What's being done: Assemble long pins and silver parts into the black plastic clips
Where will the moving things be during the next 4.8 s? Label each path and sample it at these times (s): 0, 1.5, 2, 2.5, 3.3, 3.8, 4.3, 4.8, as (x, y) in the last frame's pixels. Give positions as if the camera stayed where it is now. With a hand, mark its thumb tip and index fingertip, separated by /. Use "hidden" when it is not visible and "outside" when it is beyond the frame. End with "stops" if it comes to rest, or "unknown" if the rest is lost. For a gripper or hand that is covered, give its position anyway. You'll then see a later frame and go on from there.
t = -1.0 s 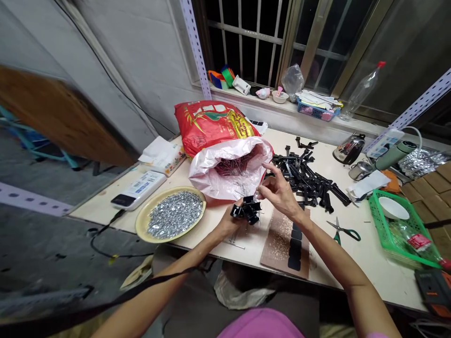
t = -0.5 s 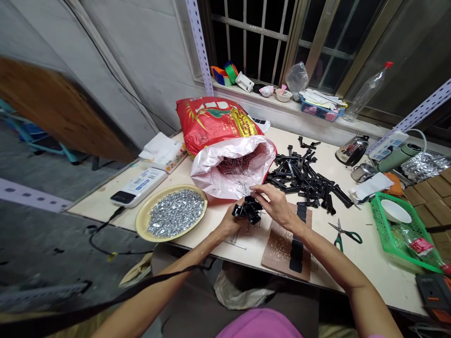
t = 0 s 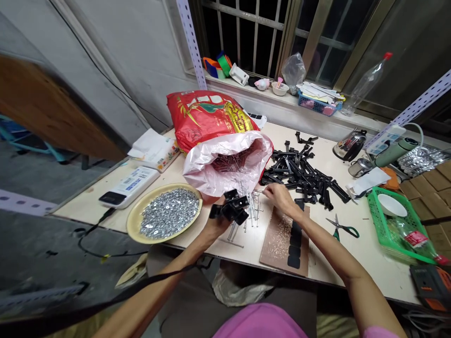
bundle of black plastic clips: (230, 207) (238, 198) (233, 194) (233, 195) (233, 192) (222, 188) (242, 195) (224, 192)
left hand: (243, 206)/(238, 193) (245, 205)/(243, 191) (252, 205)/(248, 199) (250, 201)/(244, 191) (253, 204)/(248, 198) (244, 198)/(238, 197) (259, 209)/(251, 198) (246, 199)/(239, 196)
right hand: (264, 189)/(263, 193) (255, 185)/(254, 191) (255, 172)/(251, 171) (274, 190)/(273, 191) (261, 172)/(259, 170) (273, 185)/(269, 186) (270, 177)/(268, 183) (264, 199)/(265, 202)

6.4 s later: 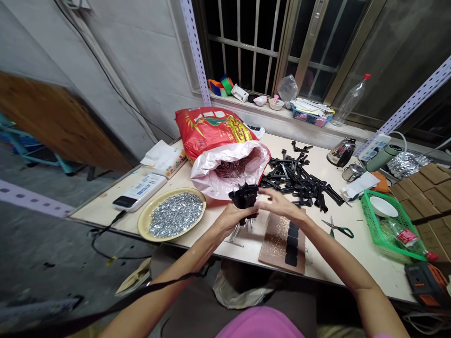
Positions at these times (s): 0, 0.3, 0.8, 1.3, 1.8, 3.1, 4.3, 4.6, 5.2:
bundle of black plastic clips: (244, 197) (259, 197) (260, 201) (257, 195) (249, 192) (252, 203) (254, 200) stops
left hand: (262, 212)/(255, 204) (269, 211)/(263, 208) (260, 211)/(257, 208) (262, 199)/(260, 199) (252, 189)/(254, 188) (255, 188)/(259, 198) (265, 203)/(260, 200) (266, 206)/(260, 203) (260, 212)/(259, 217)

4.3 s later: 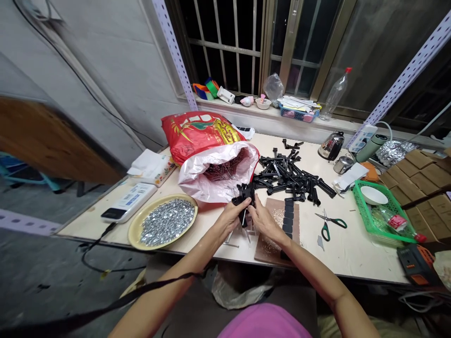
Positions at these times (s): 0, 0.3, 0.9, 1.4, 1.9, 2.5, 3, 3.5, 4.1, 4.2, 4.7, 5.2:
black plastic clip with pin: hidden hidden (256, 204) (248, 214) (239, 214) (198, 210) (202, 208) (216, 211) (245, 214) (246, 214) (250, 215) (252, 218)
left hand: (255, 201)/(251, 199) (258, 204)/(253, 202) (252, 210)/(252, 215) (193, 210)/(197, 215) (177, 211)/(180, 214) (176, 211)/(178, 212) (182, 207)/(184, 210) (201, 209)/(197, 209) (215, 209)/(214, 211) (216, 210)/(216, 212) (220, 213)/(218, 217) (224, 214)/(221, 218)
right hand: (249, 206)/(249, 195) (254, 212)/(253, 214) (257, 198)/(257, 205) (245, 217)/(240, 218) (232, 213)/(224, 214) (193, 214)/(181, 212) (199, 212)/(188, 207) (212, 214)/(206, 211) (224, 212)/(221, 212) (224, 212)/(223, 212) (224, 216)/(229, 216) (226, 217)/(230, 219)

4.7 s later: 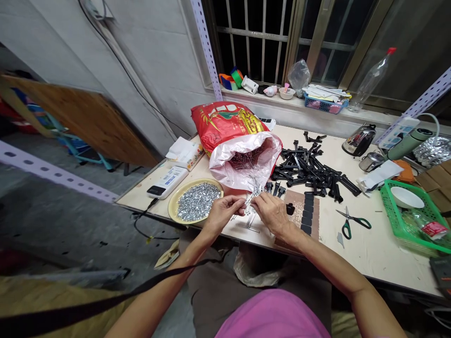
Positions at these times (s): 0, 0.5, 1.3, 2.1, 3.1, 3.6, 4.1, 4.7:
black plastic clip with pin: (273, 205) (274, 208) (288, 210) (334, 237) (340, 227) (295, 301) hidden hidden
left hand: (247, 200)/(244, 203) (251, 201)/(247, 205) (264, 202)/(261, 205) (282, 240)/(291, 227) (284, 241)/(289, 227) (261, 213)/(267, 211) (267, 224)/(267, 228) (252, 194)/(251, 201)
right hand: (249, 203)/(253, 204) (251, 205)/(254, 206) (269, 208)/(266, 207) (311, 234)/(308, 238) (312, 223)/(312, 226) (279, 264)/(281, 279) (279, 255)/(273, 256) (259, 202)/(253, 198)

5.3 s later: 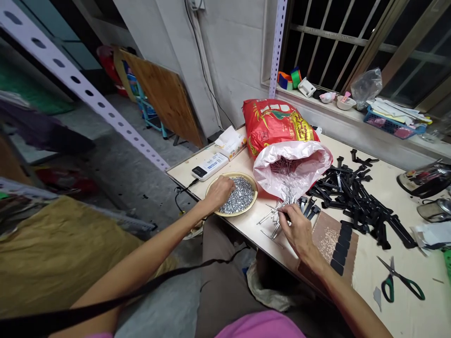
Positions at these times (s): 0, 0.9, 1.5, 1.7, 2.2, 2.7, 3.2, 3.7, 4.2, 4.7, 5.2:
black plastic clip with pin: (286, 215) (284, 210) (307, 227) (310, 229) (312, 233) (311, 237) (376, 261) (374, 302) (373, 288) (371, 298) (298, 310)
left hand: (236, 187)/(234, 191) (274, 199)/(267, 200) (290, 211)/(281, 209) (291, 214)/(283, 211) (295, 221)/(285, 216) (296, 224)/(286, 220) (310, 240)/(306, 229) (303, 274)/(318, 259) (303, 274)/(317, 260) (304, 274)/(316, 260) (303, 234)/(303, 232)
right hand: (281, 212)/(275, 211) (280, 210)/(275, 206) (289, 213)/(288, 216) (289, 216)/(289, 217) (289, 220)/(290, 224) (290, 226)/(289, 224) (344, 240)/(340, 240) (344, 283)/(338, 291) (348, 264)/(342, 272) (341, 287)/(337, 298) (297, 295)/(296, 309)

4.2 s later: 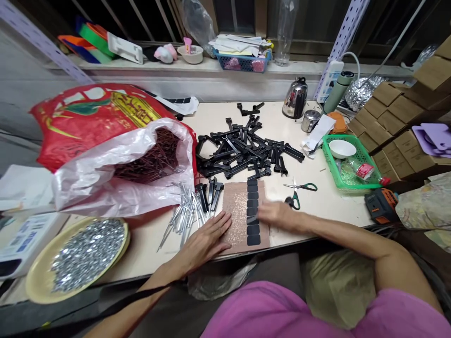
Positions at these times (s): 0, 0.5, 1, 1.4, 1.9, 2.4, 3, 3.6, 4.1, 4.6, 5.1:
black plastic clip with pin: (283, 207) (278, 217) (241, 269) hidden hidden hidden hidden hidden hidden hidden hidden
black plastic clip with pin: hidden hidden hidden hidden hidden (181, 194) (192, 205) (204, 208) (212, 206) (218, 204) (226, 208)
left hand: (227, 244)/(236, 222) (227, 243)/(235, 223) (190, 220)/(199, 214) (90, 240)/(105, 233) (101, 231)/(111, 235) (90, 229)/(103, 230) (119, 214)/(137, 211) (138, 217)/(151, 213) (157, 215)/(167, 213) (167, 213)/(175, 212) (178, 213)/(185, 212)
right hand: (260, 205)/(261, 213) (252, 230)/(257, 238) (239, 258)/(237, 271) (212, 241)/(201, 247) (204, 203)/(205, 207) (173, 204)/(171, 207) (172, 212)/(151, 209) (171, 212)/(173, 211) (178, 211)/(189, 212) (186, 211)/(195, 209) (196, 210)/(201, 211)

